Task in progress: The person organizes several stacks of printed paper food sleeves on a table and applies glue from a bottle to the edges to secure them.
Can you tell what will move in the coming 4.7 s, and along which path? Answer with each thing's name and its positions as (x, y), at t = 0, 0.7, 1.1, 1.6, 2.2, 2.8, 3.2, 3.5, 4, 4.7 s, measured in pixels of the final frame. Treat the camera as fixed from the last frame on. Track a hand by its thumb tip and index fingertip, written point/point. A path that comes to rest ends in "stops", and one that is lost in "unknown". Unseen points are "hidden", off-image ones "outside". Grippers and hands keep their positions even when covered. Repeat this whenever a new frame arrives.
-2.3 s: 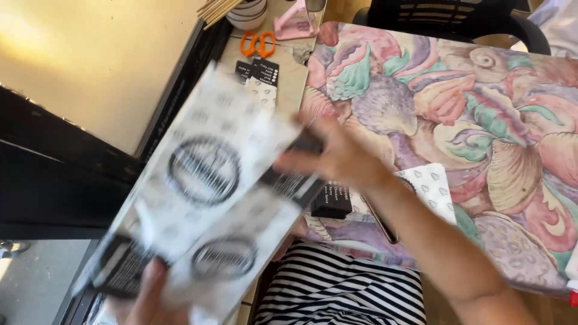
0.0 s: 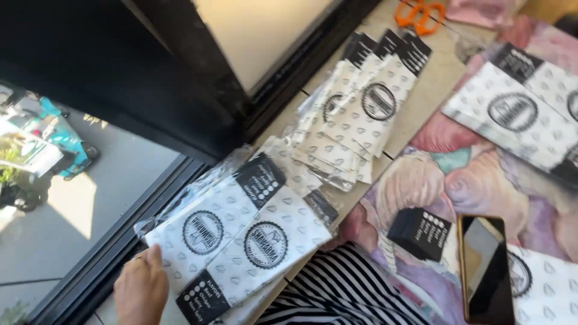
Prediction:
plastic pack of printed sleeves: (237, 239) (233, 247) (259, 227) (379, 210) outside outside outside outside (572, 104) outside
plastic pack of printed sleeves: hidden hidden hidden (258, 183) (258, 183) (258, 183) (258, 183) (258, 183) (258, 183) (269, 221)
left hand: (154, 246)/(154, 254) (177, 255)/(171, 259) (182, 251)/(167, 221) (408, 143)/(383, 96) outside (543, 86)/(503, 37) (533, 89)/(512, 79) (502, 90)/(480, 93) (480, 86)/(452, 57) (205, 203)/(192, 196)
right hand: (520, 181)/(507, 169) (318, 232)/(334, 220) (362, 209)/(361, 190) unknown

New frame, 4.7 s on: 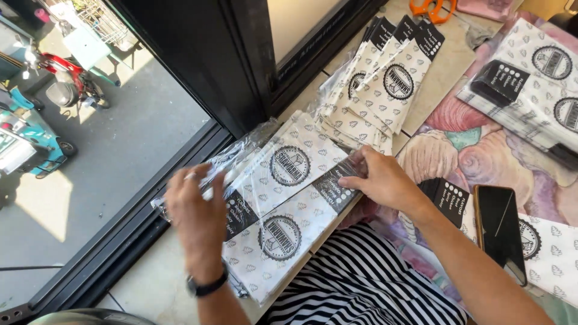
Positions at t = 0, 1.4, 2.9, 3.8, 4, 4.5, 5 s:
plastic pack of printed sleeves: (282, 203) outside outside (559, 85) stops
clear plastic bag of printed sleeves: hidden hidden hidden (254, 173) (254, 173) (229, 179) (241, 171)
left hand: (229, 176)/(215, 169) outside (548, 36)/(500, 42) (438, 91)/(439, 67) (246, 138)/(227, 120) (205, 196)/(159, 203) (228, 176)/(209, 176)
right hand: (341, 182)/(351, 169) outside outside unknown

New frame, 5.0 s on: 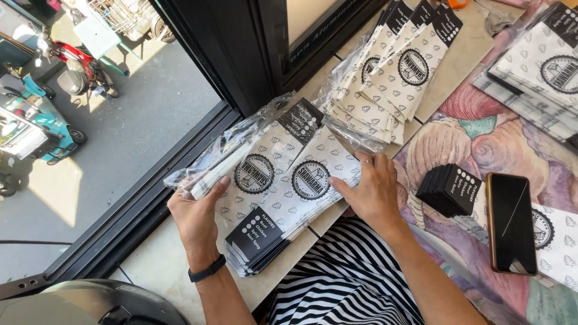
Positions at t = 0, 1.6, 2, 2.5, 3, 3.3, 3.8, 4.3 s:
clear plastic bag of printed sleeves: (251, 162) (147, 150) (235, 139) (511, 134) (568, 144) (558, 140) (547, 152) (550, 150)
loose stack of printed sleeves: (519, 219) (519, 219) (519, 219) (519, 219) (519, 219) (519, 219) (519, 219) (503, 218)
black smartphone: (512, 224) (518, 227) (296, 197) (320, 168) stops
left hand: (238, 168)/(218, 167) (94, 196)/(142, 163) (165, 175)/(138, 156) (425, 98)/(415, 75) (554, 114)/(555, 101) (564, 106)/(566, 99) outside outside
right hand: (334, 183)/(358, 156) (489, 252)/(539, 225) (297, 225)/(315, 181) outside outside outside outside (507, 224)/(514, 206)

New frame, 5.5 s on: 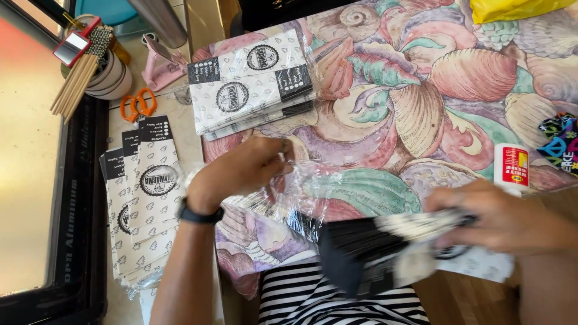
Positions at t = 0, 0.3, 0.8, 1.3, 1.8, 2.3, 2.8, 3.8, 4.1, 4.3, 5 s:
clear plastic bag of printed sleeves: (275, 208) (298, 184) (301, 177) (297, 181) (300, 175) (299, 174) (292, 177) (295, 180) (292, 175) (293, 175) (285, 168)
loose stack of printed sleeves: (411, 248) (460, 203) (452, 222) (414, 216) (414, 210) (397, 193) (388, 190) (388, 195) (382, 199) (373, 182) (346, 162)
left hand: (284, 158)/(289, 173) (334, 146)/(342, 150) (346, 183)/(355, 167) (344, 168)/(344, 170) (374, 177)/(373, 180) (376, 139)/(361, 132) (357, 150)/(362, 128) (359, 166)/(347, 169) (366, 160)/(365, 161) (367, 158)/(368, 157) (374, 151)/(355, 133)
right hand: (433, 246)/(430, 224) (474, 209)/(472, 174) (452, 224)/(448, 193) (414, 215)/(405, 186) (407, 211)/(396, 181) (389, 194)/(379, 172) (385, 188)/(379, 165) (434, 216)/(450, 188) (429, 213)/(444, 192) (411, 196)/(427, 180) (380, 174)/(404, 145)

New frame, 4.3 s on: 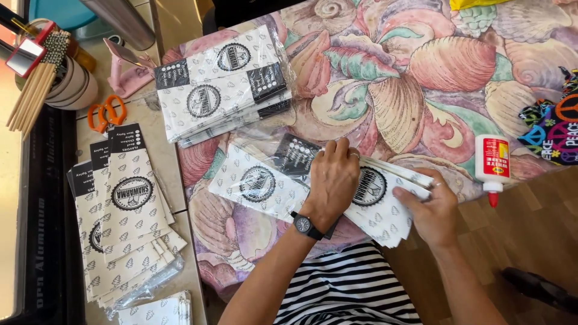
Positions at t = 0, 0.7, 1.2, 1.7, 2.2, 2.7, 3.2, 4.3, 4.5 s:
clear plastic bag of printed sleeves: (273, 181) (265, 173) (266, 174) (292, 169) (263, 194) (256, 192) (257, 218) (236, 204) (234, 215)
loose stack of printed sleeves: (357, 182) (329, 162) (318, 153) (301, 115) (209, 184) (212, 200) (207, 235) (204, 227) (208, 217)
left hand: (347, 160)/(350, 158) (354, 153)/(336, 134) (325, 157)/(316, 130) (286, 128)/(272, 116) (202, 189)/(181, 193) (202, 226)/(185, 191) (241, 249)/(224, 235) (234, 245)/(206, 208) (226, 247)/(199, 212)
right hand: (395, 196)/(410, 179) (363, 175)/(387, 144) (355, 166)/(371, 133) (357, 142)/(381, 70) (289, 183)/(264, 147) (264, 246)/(284, 206) (270, 287)/(275, 268) (212, 281)/(190, 213) (244, 246)/(251, 205)

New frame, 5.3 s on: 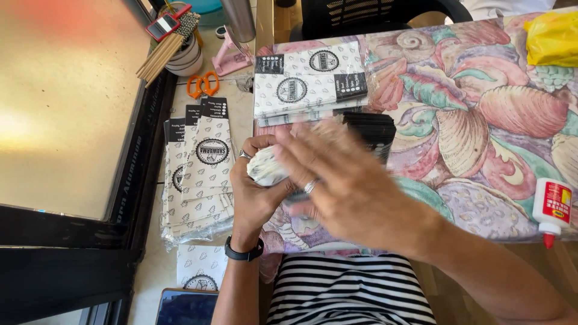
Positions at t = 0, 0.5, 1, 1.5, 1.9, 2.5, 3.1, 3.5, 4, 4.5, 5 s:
clear plastic bag of printed sleeves: (334, 158) (318, 175) (316, 171) (344, 200) (340, 185) (334, 208) (333, 208) (333, 208) (333, 208) (338, 206) (343, 209)
loose stack of printed sleeves: (280, 167) (292, 169) (287, 188) (348, 177) (346, 162) (338, 182) stops
left hand: (301, 171)/(281, 143) (309, 175)/(275, 125) (316, 153)/(307, 142) (287, 176)/(282, 172) (288, 159)/(277, 177) (329, 194)/(327, 173) (332, 201)/(328, 175) (350, 210)/(337, 177) (335, 194)/(317, 166) (283, 191)/(265, 172) (276, 201)/(263, 186)
right hand: (289, 209)/(278, 146) (343, 171)/(349, 124) (374, 188)/(394, 120) (401, 195)/(423, 172) (391, 186)/(400, 174) (363, 193)/(357, 167) (363, 201)/(356, 171) (344, 207)/(336, 171) (345, 192)/(350, 160) (375, 187)/(386, 146) (392, 192)/(406, 163)

